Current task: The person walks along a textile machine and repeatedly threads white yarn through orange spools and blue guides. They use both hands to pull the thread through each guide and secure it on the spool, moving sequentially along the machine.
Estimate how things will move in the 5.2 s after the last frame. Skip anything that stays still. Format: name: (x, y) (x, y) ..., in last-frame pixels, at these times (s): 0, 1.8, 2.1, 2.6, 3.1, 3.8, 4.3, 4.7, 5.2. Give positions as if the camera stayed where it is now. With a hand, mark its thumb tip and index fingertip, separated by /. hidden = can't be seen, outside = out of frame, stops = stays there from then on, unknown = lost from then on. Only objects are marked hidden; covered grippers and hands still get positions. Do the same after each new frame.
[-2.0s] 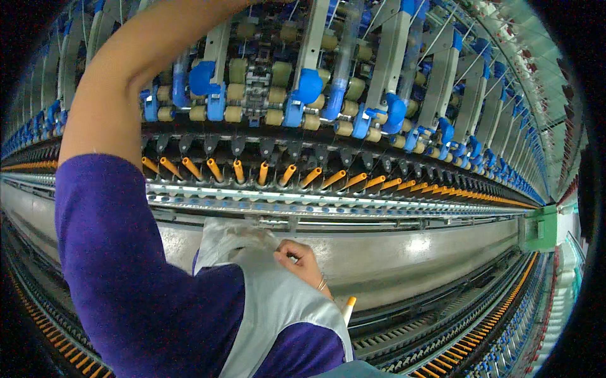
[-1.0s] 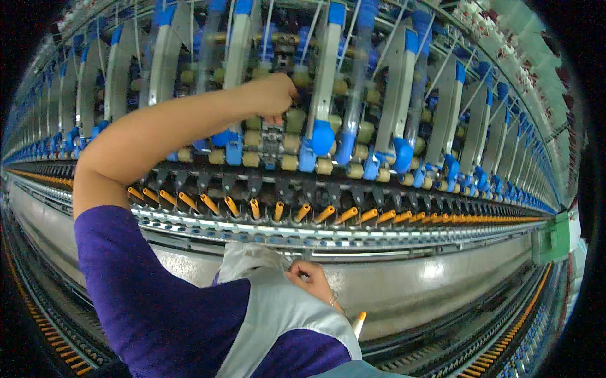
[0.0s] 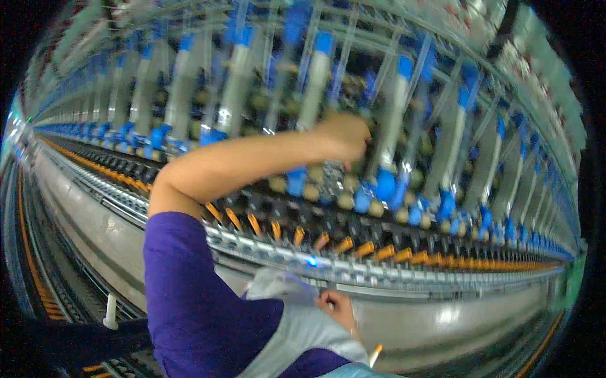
white yarn bobbin with yellow tip: (375, 356) (363, 362) outside outside outside outside outside outside outside
left hand: (354, 145)/(365, 139) (365, 148)/(354, 148) (356, 309)/(367, 304) (379, 370)/(374, 369) outside outside outside outside outside
right hand: (315, 301)/(321, 305) (371, 289)/(357, 291) (374, 307)/(363, 297) outside/(389, 372) outside outside outside outside outside

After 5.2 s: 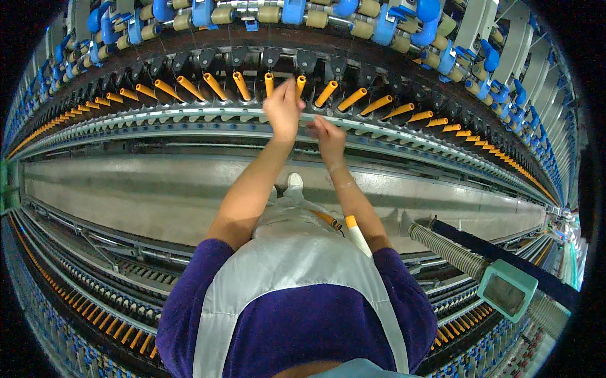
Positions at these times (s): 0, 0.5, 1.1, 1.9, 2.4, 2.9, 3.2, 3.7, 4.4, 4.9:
white yarn bobbin with yellow tip: (358, 236) (373, 235) (371, 223) (356, 215) (334, 203) (329, 211) (345, 175) (309, 151) (173, 184) (120, 171)
thin white yarn strand: (307, 115) (306, 118) (339, 112) (339, 24) outside hidden hidden hidden hidden hidden
left hand: (296, 86)/(301, 87) (297, 112)/(290, 101) (312, 123)/(315, 118) (319, 59)/(322, 38) (338, 152)/(337, 160) (340, 189)/(332, 198) (285, 150)/(278, 124) (198, 244)/(202, 231) (100, 223)/(101, 215) (65, 177)/(68, 169)
right hand: (321, 124)/(319, 118) (330, 126)/(325, 120) (353, 93)/(347, 96) outside (313, 4)/(315, 6) (235, 137)/(244, 135) (229, 171)/(233, 167) (232, 212)/(229, 204) (82, 128)/(88, 132) (75, 111)/(80, 110)

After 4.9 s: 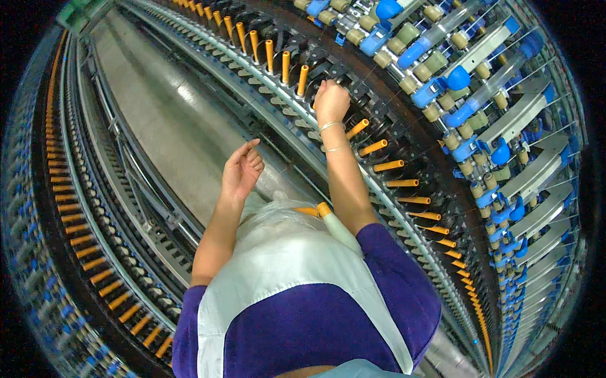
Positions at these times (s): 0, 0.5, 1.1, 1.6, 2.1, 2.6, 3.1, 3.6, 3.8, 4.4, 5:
white yarn bobbin with yellow tip: (338, 228) (308, 244) (279, 238) (280, 232) (292, 244) (291, 241) (284, 232) (242, 166) (261, 183) (273, 113) (257, 218)
thin white yarn strand: hidden (295, 110) (284, 112) (306, 119) (309, 132) (303, 139) (299, 118) (355, 48) (375, 52) hidden hidden
left hand: (245, 145)/(259, 141) (287, 106)/(293, 108) (265, 105)/(266, 104) (287, 103)/(289, 107) (318, 99)/(323, 100) (309, 134)/(315, 111) (305, 105)/(315, 112) (321, 92)/(337, 89) (353, 85)/(366, 79) (272, 61)/(281, 57) (229, 304)/(225, 300)
right hand: (321, 85)/(325, 92) (291, 132)/(306, 124) (303, 132)/(302, 131) (321, 130)/(323, 133) (317, 142)/(318, 139) (305, 142)/(306, 135) (302, 124)/(299, 124) (364, 22)/(364, 16) (385, 20)/(389, 22) outside (198, 286)/(196, 283)

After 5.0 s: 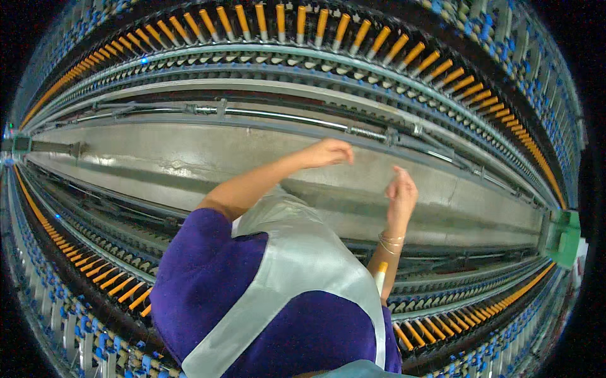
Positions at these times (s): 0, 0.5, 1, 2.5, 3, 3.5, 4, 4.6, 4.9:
white yarn bobbin with yellow tip: (380, 279) (282, 168) (202, 98) (158, 120) (140, 102) (128, 96) (121, 85) (87, 67) (90, 68)
thin white yarn strand: hidden (207, 119) (147, 88) (161, 64) (146, 57) (153, 72) (150, 50) (122, 23) (137, 6)
left hand: (345, 159)/(351, 162) (192, 124)/(194, 122) (138, 95)/(138, 95) (151, 65)/(154, 64) (143, 42)/(148, 42) (163, 64)/(164, 60) (150, 60)/(156, 60) (120, 50)/(125, 42) (143, 21)/(153, 15)
right hand: (391, 175)/(389, 168) (221, 119)/(225, 120) (158, 80)/(161, 79) (168, 63)/(171, 66) (150, 61)/(152, 60) (144, 67)/(145, 64) (146, 31)/(146, 35) (120, 11)/(118, 11) (126, 2)/(125, 1)

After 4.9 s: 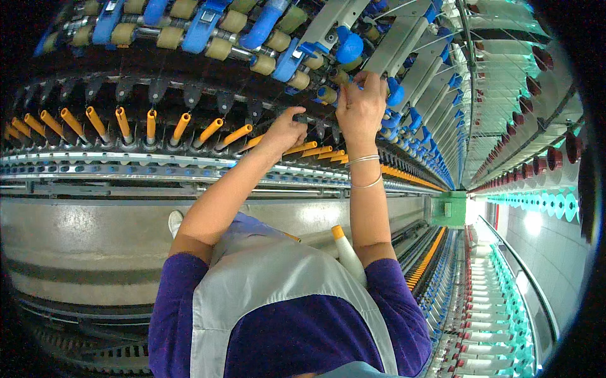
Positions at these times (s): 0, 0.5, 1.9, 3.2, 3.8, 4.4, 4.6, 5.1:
white yarn bobbin with yellow tip: (348, 255) (366, 253) (355, 241) (427, 235) (437, 225) (438, 214) (437, 210) (434, 206)
thin white yarn strand: (327, 99) hidden hidden hidden (436, 206) (433, 197) (431, 194) (428, 190)
left hand: (306, 126)/(302, 111) (327, 197)/(333, 199) (408, 242)/(407, 243) (435, 212)/(435, 212) (436, 203)/(436, 203) (432, 196)/(431, 196) (430, 194)/(430, 193) (429, 193)/(428, 192)
right hand: (345, 91)/(348, 88) (366, 159)/(370, 153) (353, 271)/(350, 273) (423, 217)/(425, 215) (436, 209)/(435, 209) (434, 198)/(434, 198) (432, 195)/(432, 195) (429, 189)/(428, 189)

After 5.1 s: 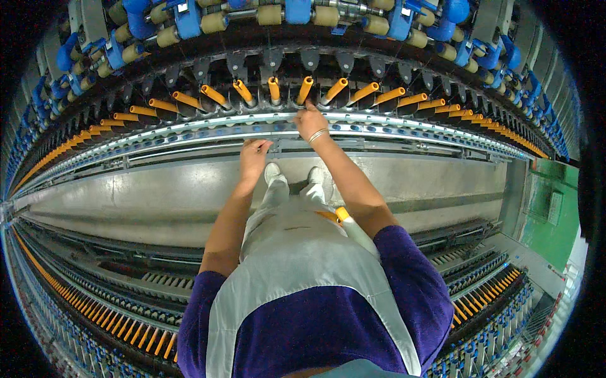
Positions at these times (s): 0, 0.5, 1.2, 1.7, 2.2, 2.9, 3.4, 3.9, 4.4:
white yarn bobbin with yellow tip: (356, 231) (349, 233) (388, 239) (387, 238) (373, 226) (372, 234) (412, 258) (396, 267) (477, 264)
thin white yarn strand: (284, 131) (293, 114) (324, 135) (316, 128) (296, 128) (328, 22) hidden hidden hidden
left hand: (269, 145)/(268, 144) (269, 120)/(273, 118) (305, 104)/(303, 97) (309, 125)/(296, 103) (299, 123)/(311, 118) (331, 58)/(327, 38) (394, 185)/(410, 186) (477, 207)/(479, 207) (505, 206)/(507, 207)
right hand: (298, 122)/(300, 121) (313, 112)/(316, 115) (350, 136)/(346, 132) (332, 134)/(325, 130) (302, 131)/(298, 131) outside (470, 102)/(473, 107) (437, 215)/(435, 216) (493, 215)/(499, 216)

